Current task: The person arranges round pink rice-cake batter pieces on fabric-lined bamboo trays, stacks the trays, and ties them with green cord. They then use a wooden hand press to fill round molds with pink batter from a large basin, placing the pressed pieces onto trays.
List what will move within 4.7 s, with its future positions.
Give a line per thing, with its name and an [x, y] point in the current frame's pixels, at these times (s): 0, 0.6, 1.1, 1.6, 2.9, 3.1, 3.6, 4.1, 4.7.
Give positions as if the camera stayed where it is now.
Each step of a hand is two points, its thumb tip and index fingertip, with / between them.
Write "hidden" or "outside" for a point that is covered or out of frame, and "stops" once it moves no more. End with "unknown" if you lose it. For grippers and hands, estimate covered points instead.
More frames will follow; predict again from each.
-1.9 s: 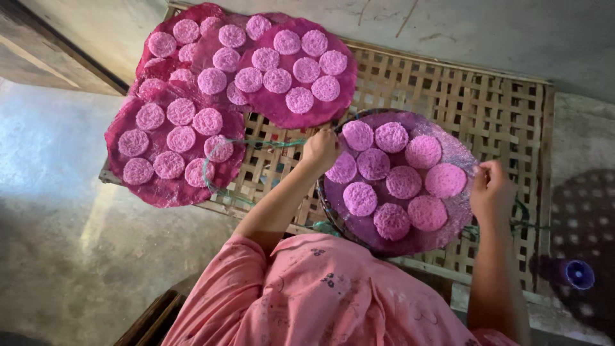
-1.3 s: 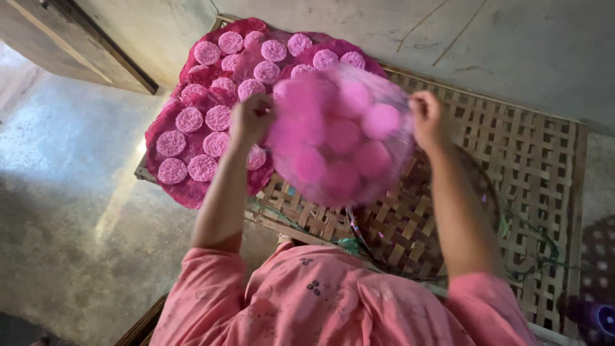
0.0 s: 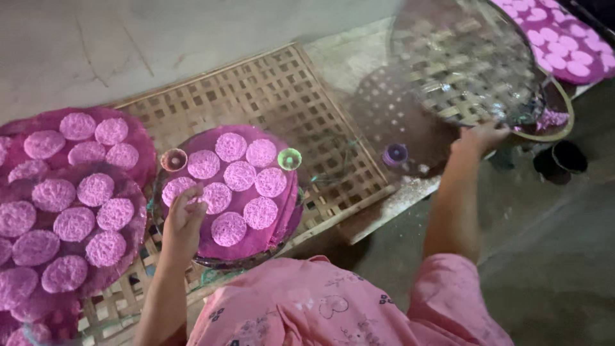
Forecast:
pink cloth with rice cakes: [231, 192] [231, 192] [231, 192] [231, 192] [232, 181] [168, 195] [70, 284] [62, 286] [62, 286]
round woven bamboo tray: [466, 62] hidden hidden [392, 67] [392, 67] [392, 67] [392, 67] [392, 67] hidden
round woven bamboo tray: [234, 207] [234, 207] [234, 207] [234, 207] [234, 207] [234, 207] [234, 207] [222, 179] [459, 84]
small green plastic cup: [289, 160] [281, 159] [135, 163] [132, 228] [394, 147] stops
small brownish plastic cup: [174, 161] [174, 161] [161, 167] hidden hidden hidden hidden hidden hidden
small blue plastic cup: hidden [175, 243] [162, 248] [137, 233] hidden hidden hidden hidden hidden
left hand: [205, 205]/[201, 186] [165, 224]/[150, 209] [180, 262]/[157, 229] [166, 243]/[122, 203] [149, 196]/[139, 195] [60, 227]/[61, 223] [10, 310]/outside [162, 228]/[155, 216] [186, 215]/[177, 201]
right hand: [502, 111]/[508, 115] [274, 159]/[290, 128] [145, 174]/[141, 146] [151, 248]/[132, 212] [256, 132]/[267, 136] [195, 139]/[206, 141] [242, 165]/[247, 152] [305, 150]/[315, 148] [518, 122]/[510, 119]

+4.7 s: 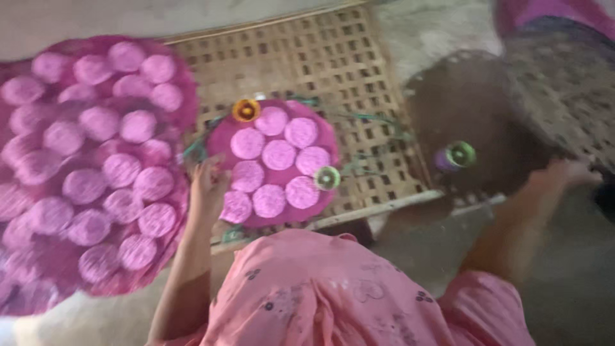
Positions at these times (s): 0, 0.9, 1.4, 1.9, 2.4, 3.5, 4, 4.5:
pink cloth with rice cakes: [274, 161] [274, 161] [274, 161] [274, 161] [274, 161] [274, 161] [278, 154] [237, 110]
round woven bamboo tray: [562, 96] [551, 94] [545, 93] stops
small orange plastic cup: hidden [203, 178] [255, 165] [336, 182] [367, 182] hidden hidden hidden
small yellow plastic cup: [246, 111] [283, 129] [338, 169] [353, 183] [389, 158] [462, 144] stops
small pale green plastic cup: [327, 178] [327, 178] [335, 171] [346, 186] [383, 163] hidden hidden hidden
left hand: [228, 175]/[221, 158] [213, 194]/[185, 165] [264, 178]/[256, 152] [345, 210]/[340, 158] [289, 177]/[277, 151] [223, 178]/[213, 164] [216, 154]/[205, 153] [147, 105]/[145, 100]
right hand: outside/[609, 149] [276, 138]/[275, 115] [323, 177]/[337, 158] [339, 196]/[352, 162] [374, 170]/[385, 143] [362, 141]/[370, 125] [310, 125]/[323, 117] [274, 53]/[281, 58]

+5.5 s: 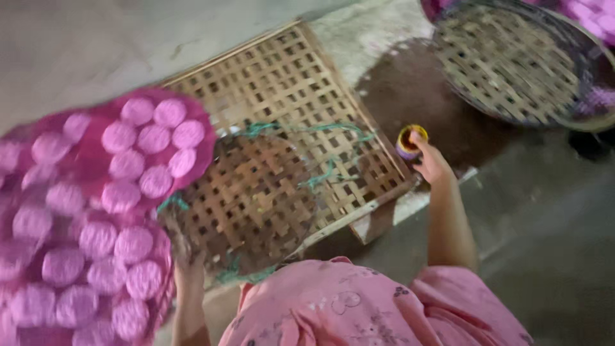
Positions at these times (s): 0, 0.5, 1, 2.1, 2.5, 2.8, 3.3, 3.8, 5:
round bamboo tray with green cords: [242, 207] [269, 219] [317, 253] [555, 37] outside outside outside outside outside
stack of colorful plastic cups: [411, 142] [408, 140] [406, 138] outside outside outside hidden hidden outside
left hand: [203, 249]/[199, 240] [259, 256]/[261, 253] [292, 325]/[288, 305] unknown
right hand: [415, 132]/[418, 137] [404, 131]/[402, 130] [404, 124]/[398, 125] outside outside outside outside outside outside

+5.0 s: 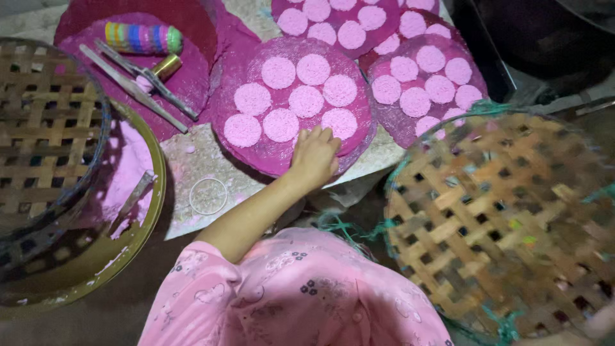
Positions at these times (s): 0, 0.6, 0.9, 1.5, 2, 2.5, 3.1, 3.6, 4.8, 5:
round bamboo tray with green cords: [509, 226] [354, 160] [326, 153] [308, 122] [284, 110] [292, 128] [294, 114] stops
pink cloth with rice cakes: [291, 106] [292, 94] [313, 114] [304, 103] [281, 95] [293, 104] stops
small brownish plastic cup: hidden hidden hidden hidden hidden hidden hidden hidden [188, 80] [239, 105]
small dark blue plastic cup: hidden hidden hidden hidden hidden hidden hidden hidden [180, 91] [225, 109]
left hand: [335, 159]/[336, 149] [344, 139]/[343, 134] [363, 177]/[362, 170] [207, 140]/[209, 128] [190, 121]/[196, 108] [193, 111]/[206, 103] [204, 118]/[199, 111] [214, 202]/[196, 177] [166, 95]/[181, 79] [225, 121]/[226, 106]
right hand: [597, 274]/[576, 263] [431, 167]/[418, 159] [400, 158]/[389, 148] [388, 130]/[378, 113] [365, 116]/[355, 115] [432, 61]/[439, 56] [458, 33]/[455, 30] [246, 49]/[240, 34] [189, 98]/[168, 58] [246, 128]/[216, 92]

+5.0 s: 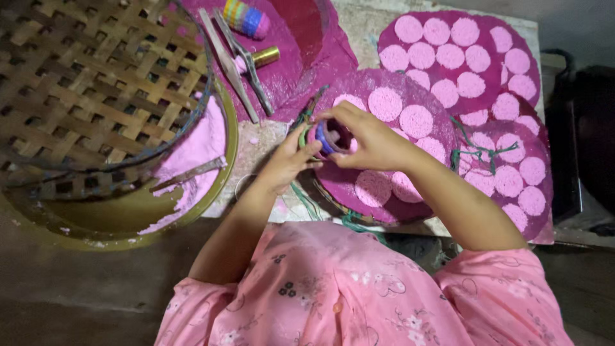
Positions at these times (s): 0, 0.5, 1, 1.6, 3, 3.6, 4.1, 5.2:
round woven bamboo tray: [96, 72] [96, 72] [96, 72] [96, 72] [101, 35] [386, 144] [378, 148] [378, 148]
purple mesh cloth with rice cakes: [504, 178] [504, 178] [504, 178] [504, 178] [504, 178] [504, 178] [504, 178] [480, 185]
small brownish plastic cup: [336, 136] [340, 174] [354, 81] [356, 80] [356, 80] hidden hidden hidden
small dark blue plastic cup: [326, 137] [338, 179] [339, 180] [339, 180] [339, 180] hidden hidden hidden
small pink plastic cup: [313, 140] [293, 165] [303, 163] [439, 179] [452, 181] hidden hidden hidden
small green plastic cup: [305, 140] [285, 170] [292, 168] [277, 73] [292, 52] stops
left hand: [312, 140]/[314, 123] [290, 169]/[290, 152] [301, 166]/[303, 154] [297, 78]/[280, 54] [22, 101]/[3, 75] [296, 124]/[297, 101] [292, 117]/[285, 96] [444, 128]/[442, 121]
right hand: [335, 159]/[322, 117] [343, 195]/[331, 154] [335, 109]/[336, 85] [455, 172]/[458, 174] [401, 137]/[401, 119] [456, 183]/[473, 168] [455, 192]/[472, 180] [536, 205]/[543, 206]

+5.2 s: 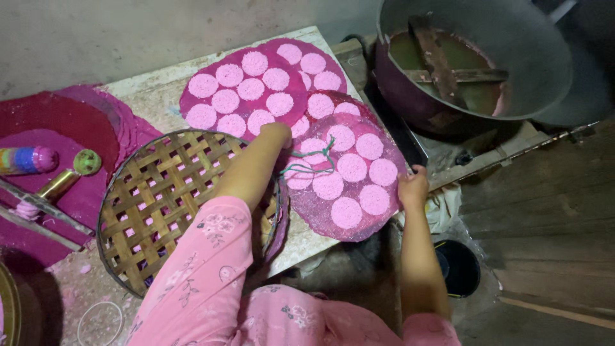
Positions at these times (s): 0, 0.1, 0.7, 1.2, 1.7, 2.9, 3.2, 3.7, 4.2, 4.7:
purple mesh cloth with rice cakes: [346, 178] [346, 176] [346, 176] [424, 218] [387, 189] [182, 208] stops
stack of colorful plastic cups: [27, 161] [27, 161] [27, 161] [27, 161] [27, 161] [27, 161] [27, 161] [15, 154] [24, 154] [21, 129]
small green plastic cup: [86, 161] [86, 161] [86, 161] [86, 161] [86, 161] [102, 152] [139, 143] [132, 165] [102, 173] [102, 173]
left hand: [287, 146]/[286, 139] [286, 150]/[285, 141] [300, 151]/[293, 140] [379, 164]/[376, 162] [295, 142]/[293, 138] [122, 162]/[93, 131] [153, 164]/[136, 123] [60, 151]/[48, 119] [44, 152]/[48, 138] [40, 139]/[27, 120]
right hand: [401, 169]/[409, 166] [402, 168]/[405, 166] [406, 166]/[406, 166] [508, 219]/[508, 219] [486, 179]/[481, 179] [270, 170]/[269, 158] [202, 160]/[201, 144] [146, 156]/[140, 143] [154, 168]/[147, 155] [145, 190]/[136, 175]

